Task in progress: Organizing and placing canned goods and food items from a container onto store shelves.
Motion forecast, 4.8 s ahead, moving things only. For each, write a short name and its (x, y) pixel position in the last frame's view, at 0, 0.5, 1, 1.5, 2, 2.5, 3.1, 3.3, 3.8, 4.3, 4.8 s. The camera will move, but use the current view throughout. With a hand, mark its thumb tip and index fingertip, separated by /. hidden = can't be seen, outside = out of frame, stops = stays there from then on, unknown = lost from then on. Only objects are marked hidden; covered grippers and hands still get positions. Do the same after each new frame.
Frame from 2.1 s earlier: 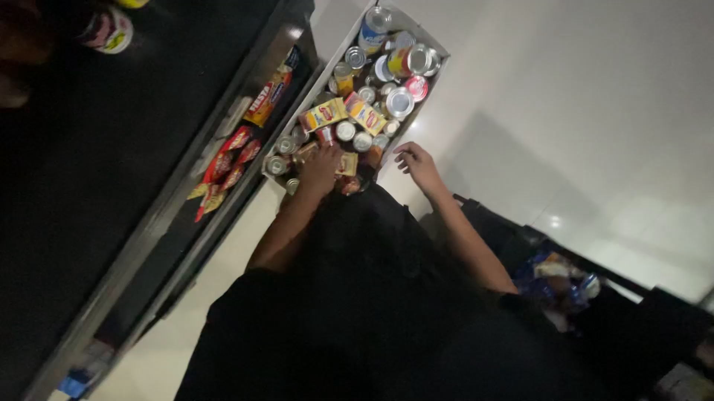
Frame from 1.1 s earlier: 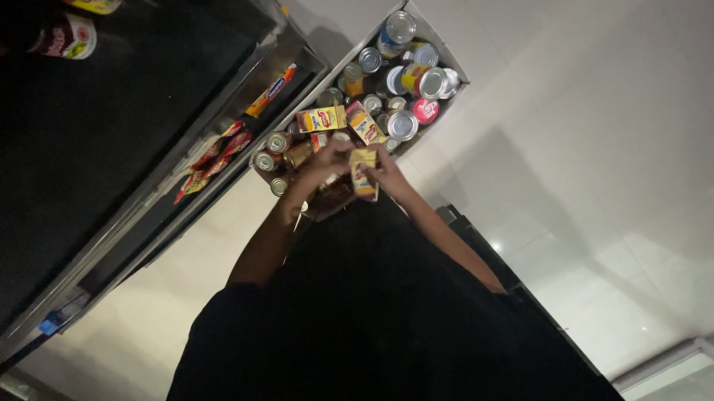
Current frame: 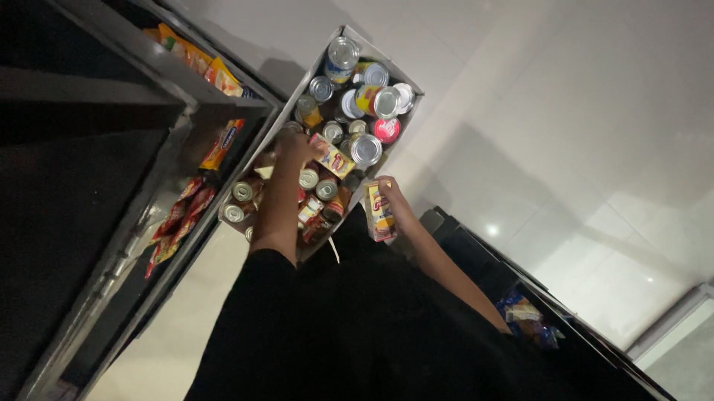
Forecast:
yellow drink carton: (379, 211) (373, 209) (310, 260) outside outside outside outside outside outside outside outside
yellow drink carton: (271, 167) (268, 230) (264, 313) outside outside outside outside outside outside outside outside
yellow drink carton: (330, 156) (322, 159) (245, 267) outside outside outside outside outside outside outside outside
left hand: (327, 151)/(308, 136) (311, 161)/(292, 151) (232, 280)/(249, 279) outside outside outside outside outside outside outside outside
right hand: (382, 183)/(376, 181) (383, 181)/(376, 180) (318, 240)/(322, 233) outside/(199, 395) outside outside outside outside outside outside outside

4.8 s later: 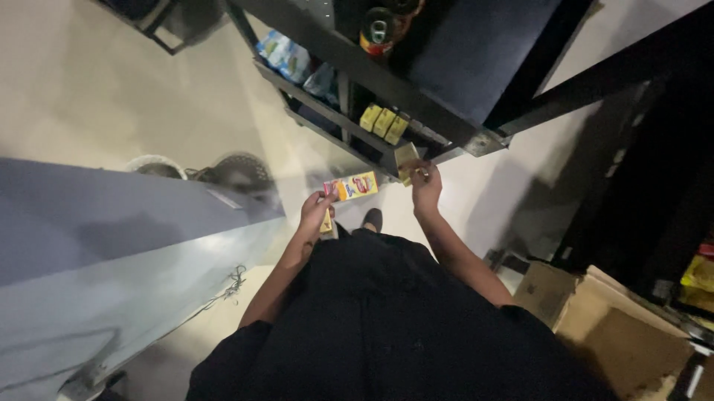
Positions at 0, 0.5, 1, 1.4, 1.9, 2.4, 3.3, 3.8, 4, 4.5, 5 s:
yellow drink carton: (407, 162) (416, 150) (404, 141) (405, 134) stops
yellow drink carton: (327, 224) (328, 195) (309, 184) (329, 175) (328, 178) (326, 182) (338, 177) (376, 179) (380, 184) (382, 195) (389, 198)
yellow drink carton: (351, 187) (358, 152) (340, 132) (369, 134) (378, 151) (412, 134) (408, 133) (416, 121) stops
left hand: (335, 192)/(334, 196) (333, 162)/(334, 169) (327, 148)/(326, 160) (352, 151)/(352, 156) (364, 182)/(364, 161) (354, 172)/(354, 164) (355, 149)/(358, 149) (391, 158)/(392, 160) (394, 165)/(398, 159) (386, 112)/(389, 107) (394, 110)/(395, 106)
right hand: (411, 172)/(413, 166) (406, 155)/(420, 146) (403, 151)/(412, 138) (389, 166)/(400, 153) (405, 176)/(403, 165) (408, 169)/(410, 148) (397, 157)/(402, 135) (361, 186)/(382, 164) (373, 190)/(385, 175) (378, 206)/(392, 189) (386, 212)/(400, 193)

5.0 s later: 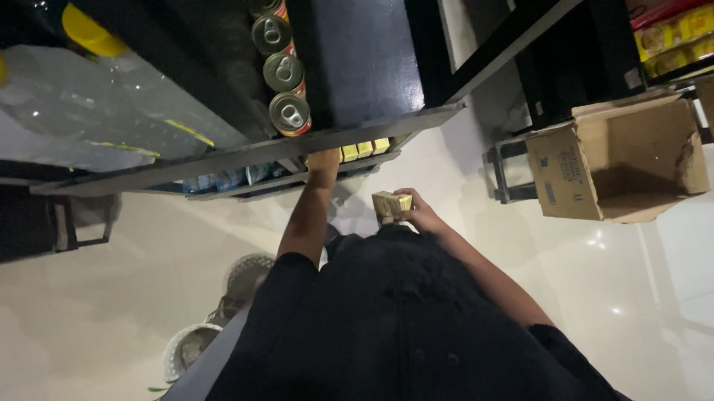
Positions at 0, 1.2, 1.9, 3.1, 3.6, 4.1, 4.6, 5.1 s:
yellow drink carton: (392, 204) (403, 201) (410, 184) (377, 151) stops
left hand: (331, 134)/(328, 130) (354, 132)/(349, 123) (370, 144)/(362, 124) (354, 151)/(347, 137) (356, 163)/(357, 142) (354, 167)/(355, 149) (350, 165)/(349, 148) (365, 186)/(367, 165)
right hand: (399, 216)/(395, 192) (408, 208)/(407, 187) (420, 194)/(418, 170) (380, 184)/(368, 175) (373, 177)/(363, 163) (360, 157)/(351, 141) (372, 170)/(361, 160) (379, 195)/(377, 174)

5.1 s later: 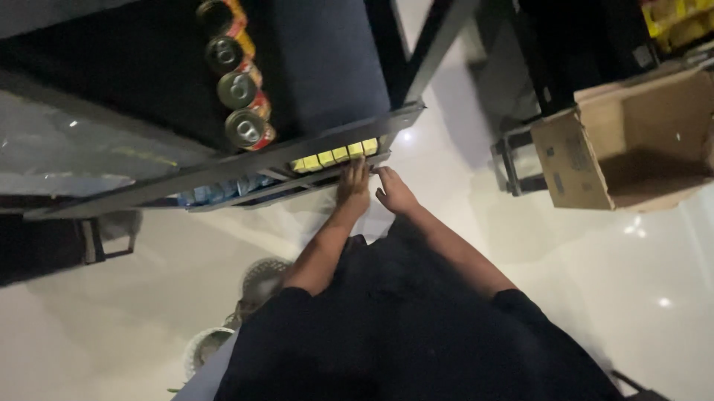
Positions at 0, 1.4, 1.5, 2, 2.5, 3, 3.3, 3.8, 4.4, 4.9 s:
left hand: (365, 183)/(366, 162) (438, 35)/(437, 24) (438, 1)/outside outside outside outside outside outside outside outside
right hand: (379, 192)/(375, 170) (510, 2)/(504, 5) outside outside outside outside outside outside outside outside

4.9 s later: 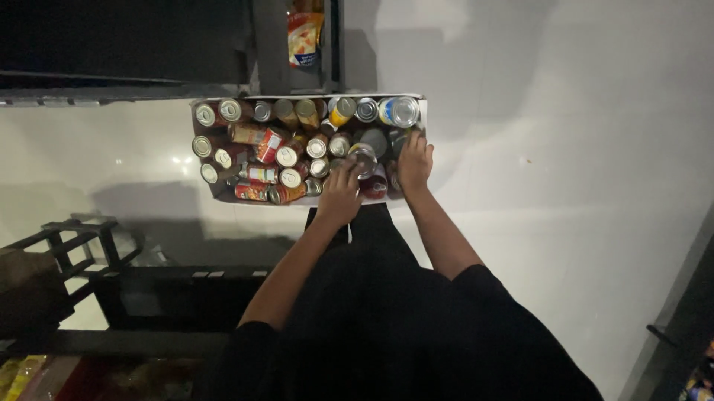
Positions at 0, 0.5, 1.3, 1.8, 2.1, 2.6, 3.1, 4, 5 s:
blue and yellow can: (402, 141) (407, 164) (214, 280) (138, 300) (128, 326) (192, 314) (221, 316) (275, 318) (56, 269)
left hand: (362, 196)/(358, 162) (366, 200)/(357, 165) (196, 323)/(196, 307) (130, 318)/(116, 286) (108, 339)/(110, 308) (176, 326)/(174, 301) (212, 318)/(208, 302) (266, 315)/(286, 294) (13, 273)/(39, 244)
right hand: (395, 160)/(411, 138) (393, 184)/(427, 159) (227, 298)/(234, 262) (136, 308)/(123, 273) (107, 330)/(98, 314) (175, 310)/(174, 287) (213, 327)/(202, 306) (271, 307)/(269, 301) (16, 261)/(30, 251)

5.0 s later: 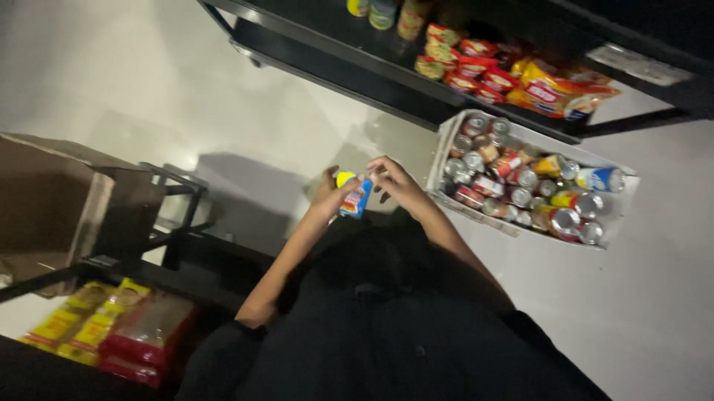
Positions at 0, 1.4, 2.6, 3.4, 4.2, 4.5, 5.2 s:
blue and yellow can: (354, 195) (350, 21) (352, 27) stops
yellow and red can: (580, 204) (580, 204) (580, 204) (595, 203) (603, 205) (575, 200) (347, 149)
yellow and red can: (560, 222) hidden hidden hidden (572, 214) (543, 221) (366, 182)
left hand: (359, 180)/(338, 169) (274, 51)/(268, 33) (363, 171)/(367, 165) (484, 205)/(486, 198) (492, 205)/(490, 201) (534, 194)/(532, 179) (336, 134)/(350, 141)
right hand: (376, 170)/(371, 168) (336, 29)/(359, 2) (399, 213)/(413, 209) (573, 210)/(619, 215) (605, 209)/(637, 209) (595, 213)/(606, 205) (357, 151)/(352, 112)

